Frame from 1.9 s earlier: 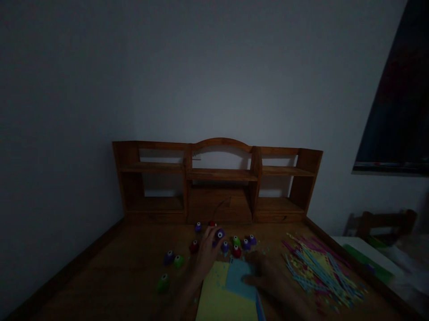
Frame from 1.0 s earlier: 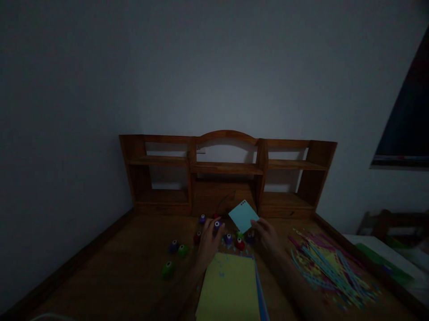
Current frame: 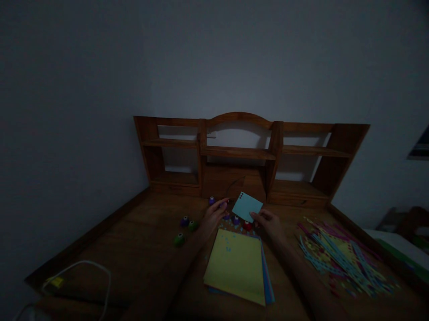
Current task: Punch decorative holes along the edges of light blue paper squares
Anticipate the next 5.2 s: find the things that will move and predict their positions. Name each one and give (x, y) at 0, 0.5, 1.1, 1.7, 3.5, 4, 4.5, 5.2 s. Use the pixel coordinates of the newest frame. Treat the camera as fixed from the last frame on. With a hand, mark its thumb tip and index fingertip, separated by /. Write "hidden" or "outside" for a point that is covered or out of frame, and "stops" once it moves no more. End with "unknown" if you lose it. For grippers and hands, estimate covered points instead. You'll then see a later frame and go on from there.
light blue paper square: (247, 207) (248, 208) (248, 209) (250, 206) (261, 200) (259, 203) (252, 207) (252, 206)
purple craft punch: (222, 207) (225, 210) (225, 209) (226, 211) (230, 219) stops
red craft punch: (246, 226) (246, 226) (246, 226) (246, 226) (245, 228) (228, 206) stops
left hand: (226, 205)/(228, 199) (231, 211)/(230, 201) (231, 211)/(230, 201) (228, 205)/(231, 208) (243, 230)/(252, 225) (230, 208)/(232, 201) (232, 207)/(231, 200) (227, 205)/(228, 198)
right hand: (254, 214)/(256, 218) (254, 213)/(255, 217) (255, 214)/(254, 217) (257, 212)/(257, 216) (264, 209)/(264, 209) (263, 210)/(262, 212) (255, 213)/(255, 210) (255, 212)/(255, 208)

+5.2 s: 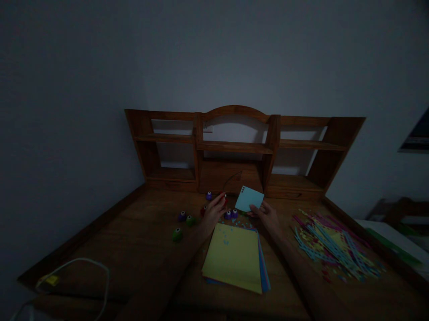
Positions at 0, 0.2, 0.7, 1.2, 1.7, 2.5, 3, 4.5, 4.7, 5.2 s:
light blue paper square: (249, 200) (250, 201) (249, 204) (246, 206) (245, 206) (243, 211) stops
red craft punch: (223, 201) (223, 201) (227, 202) (230, 206) stops
left hand: (224, 200)/(226, 193) (224, 200)/(226, 195) (225, 202)/(226, 200) (229, 205)/(232, 202) (232, 207)/(233, 203) (234, 210)/(233, 203) (235, 211)/(235, 205) stops
right hand: (252, 206)/(252, 202) (252, 206)/(252, 205) (251, 207)/(250, 207) (249, 210)/(248, 208) (249, 211)/(247, 208) (247, 214)/(245, 214) (246, 215)/(245, 216) stops

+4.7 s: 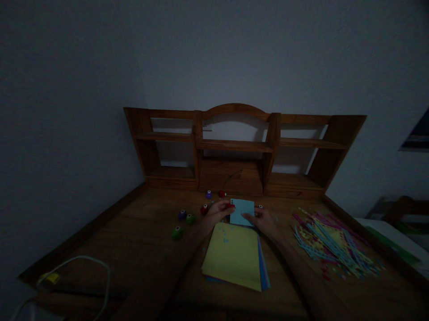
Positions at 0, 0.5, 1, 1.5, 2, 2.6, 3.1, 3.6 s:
light blue paper square: (242, 212) (242, 212) (242, 214) (244, 209) (245, 209) (246, 207) (249, 205) hidden
red craft punch: (230, 208) (230, 208) (230, 209) (231, 207) (232, 207) (232, 209) (222, 204) (219, 208)
left hand: (235, 210)/(234, 205) (236, 209)/(234, 206) (237, 210)/(234, 206) (236, 209)/(235, 203) (238, 211)/(237, 205) (237, 210)/(237, 205) (223, 198)/(228, 203) (222, 200)/(221, 208)
right hand: (245, 214)/(245, 216) (244, 214)/(245, 218) (244, 214)/(243, 216) (247, 211)/(246, 214) (247, 210)/(246, 212) (250, 209)/(249, 207) (254, 207)/(251, 205) unknown

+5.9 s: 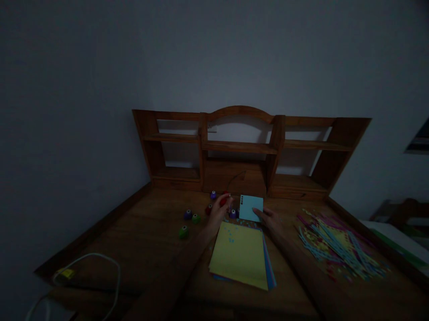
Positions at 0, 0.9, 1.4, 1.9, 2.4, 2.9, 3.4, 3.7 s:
light blue paper square: (251, 208) (263, 196) (263, 196) (249, 205) stops
red craft punch: (224, 202) (226, 201) (228, 201) (231, 201) (233, 202) stops
left hand: (231, 200)/(230, 195) (234, 205)/(230, 194) (233, 204)/(232, 196) (234, 205)/(233, 197) (236, 206)/(233, 197) (237, 208)/(236, 198) stops
right hand: (256, 210)/(253, 208) (263, 206)/(262, 206) (264, 205)/(266, 214) (254, 211)/(253, 212) stops

